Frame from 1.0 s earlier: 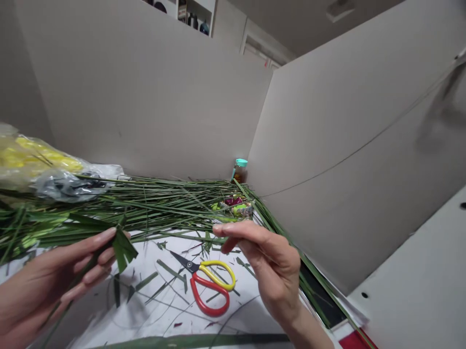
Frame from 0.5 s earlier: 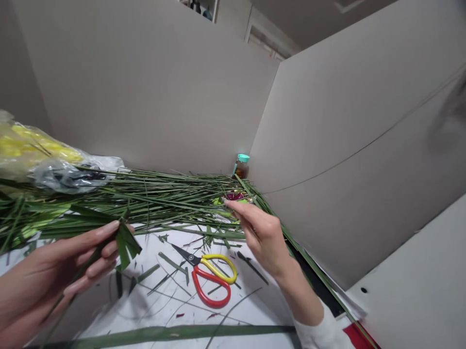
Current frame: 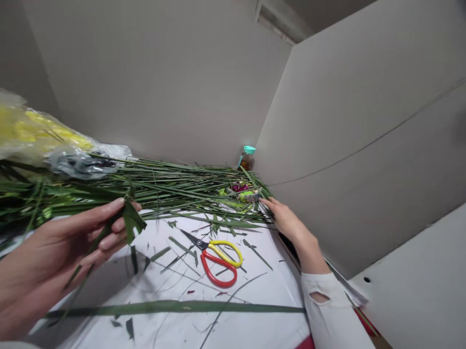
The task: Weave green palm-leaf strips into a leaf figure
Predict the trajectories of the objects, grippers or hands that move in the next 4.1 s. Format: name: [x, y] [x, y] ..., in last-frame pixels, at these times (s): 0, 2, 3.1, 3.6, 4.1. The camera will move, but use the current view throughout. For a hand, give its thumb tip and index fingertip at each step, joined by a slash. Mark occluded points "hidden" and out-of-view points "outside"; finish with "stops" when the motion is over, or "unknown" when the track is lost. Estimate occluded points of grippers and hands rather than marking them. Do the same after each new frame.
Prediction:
woven palm-leaf figure: hidden [119, 200] [158, 234] [161, 240] [164, 246]
thin leaf fiber strand: hidden hidden [255, 197] [249, 208] [237, 218]
right hand: [259, 206]/[259, 198] [198, 344]/[210, 347] [237, 212]/[242, 218] [230, 213]/[235, 220] [226, 216]/[231, 222]

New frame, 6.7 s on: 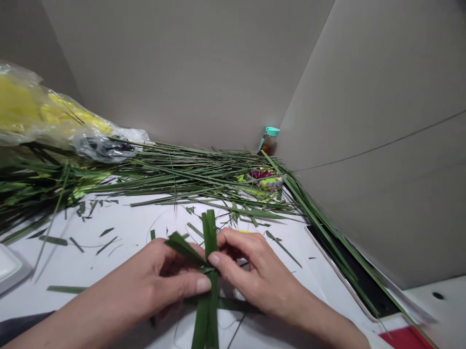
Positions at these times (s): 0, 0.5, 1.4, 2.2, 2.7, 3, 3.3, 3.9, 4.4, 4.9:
woven palm-leaf figure: [208, 274] [240, 212] [218, 250] [205, 263] [208, 272] stops
left hand: [202, 241]/[207, 246] [186, 223]/[186, 223] [207, 259]/[213, 267] [213, 246]/[205, 251] [205, 258]/[209, 257] [198, 257]/[200, 254] [211, 260]/[212, 266] [221, 260]/[223, 269] [216, 262]/[220, 263] [215, 256]/[210, 273]
right hand: [211, 255]/[220, 269] [245, 200]/[252, 216] [221, 234]/[230, 249] [210, 248]/[211, 253] [214, 255]/[222, 255] [213, 255]/[218, 256] [216, 253]/[224, 263] [211, 253]/[222, 259] [205, 265]/[222, 264] [215, 256]/[223, 261]

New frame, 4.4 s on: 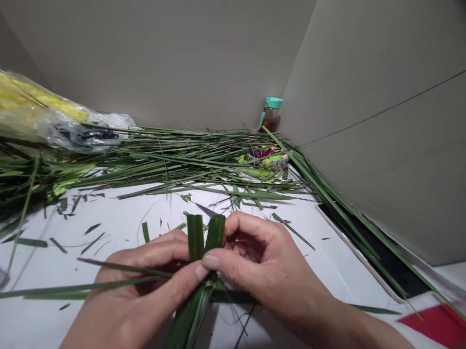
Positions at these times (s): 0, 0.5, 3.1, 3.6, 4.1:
left hand: [212, 257]/[217, 257] [210, 250]/[205, 271] unknown
right hand: [196, 263]/[218, 261] [209, 250]/[220, 256] [281, 176]/[271, 180] [265, 192]/[256, 197] [253, 233]/[250, 236]

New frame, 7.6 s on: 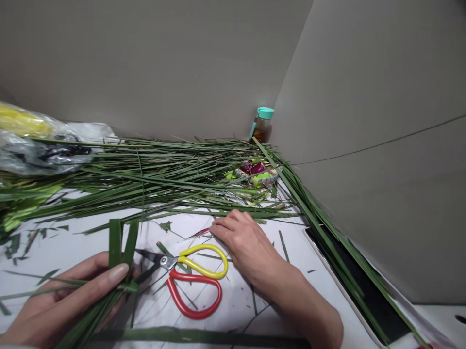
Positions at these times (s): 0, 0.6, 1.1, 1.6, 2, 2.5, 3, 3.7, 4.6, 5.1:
woven palm-leaf figure: hidden hidden hidden [117, 284] [103, 302] [83, 284] [107, 281] [65, 341] hidden hidden
wooden-handled awl: hidden hidden [269, 211] hidden hidden hidden hidden [261, 205] hidden hidden
right hand: [216, 238]/[206, 238] [239, 230]/[228, 226] [231, 249]/[220, 213] [276, 216]/[267, 217] [263, 215]/[267, 211] [252, 204]/[256, 192] [246, 206]/[248, 194] [250, 205]/[251, 201] unknown

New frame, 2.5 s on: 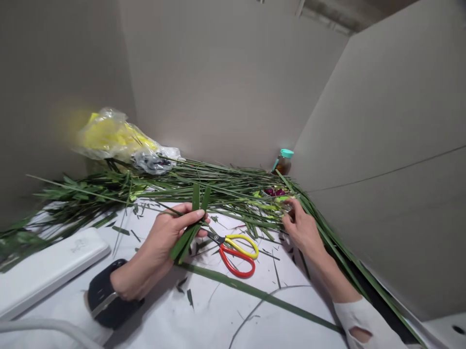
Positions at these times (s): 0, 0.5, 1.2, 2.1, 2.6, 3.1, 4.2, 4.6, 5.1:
woven palm-leaf figure: [197, 221] [202, 227] [204, 234] [248, 196] [249, 195] [248, 197] [240, 206] [241, 206] [236, 212]
wooden-handled awl: hidden hidden [285, 215] [326, 167] [300, 176] [290, 177] [312, 189] [309, 192] [308, 196]
left hand: [205, 208]/[205, 207] [211, 211]/[212, 208] [217, 221]/[213, 229] [265, 182]/[256, 186] [256, 189]/[249, 191] [255, 196]/[245, 188] [253, 196]/[242, 189] [253, 199]/[242, 192] [243, 207]/[231, 193]
right hand: [278, 213]/[280, 206] [272, 214]/[274, 207] [276, 214]/[276, 212] [304, 161]/[291, 174] [261, 168]/[268, 182] [259, 174]/[268, 187] [293, 197]/[282, 186] [287, 198]/[277, 191] [281, 199]/[276, 190]

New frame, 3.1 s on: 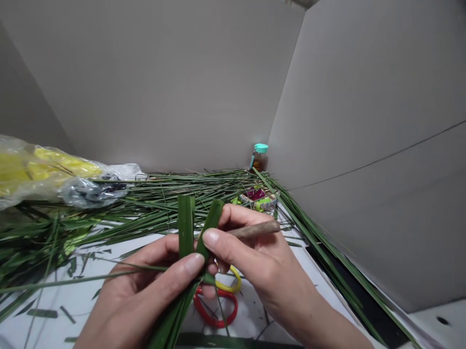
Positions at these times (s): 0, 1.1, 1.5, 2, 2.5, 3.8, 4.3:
wooden-handled awl: [245, 233] [275, 278] [272, 279] [273, 276] [276, 273] [273, 275] [270, 284]
left hand: [207, 256]/[199, 235] [208, 250]/[197, 233] [208, 256]/[197, 239] [199, 263]/[185, 238] [208, 273]/[195, 234] [204, 264]/[186, 239] [209, 260]/[198, 243]
right hand: [201, 235]/[217, 253] [246, 288]/[229, 265] [239, 286]/[225, 272] [236, 274]/[224, 267] [238, 268]/[226, 268] [241, 269]/[229, 269] [237, 277]/[224, 275]

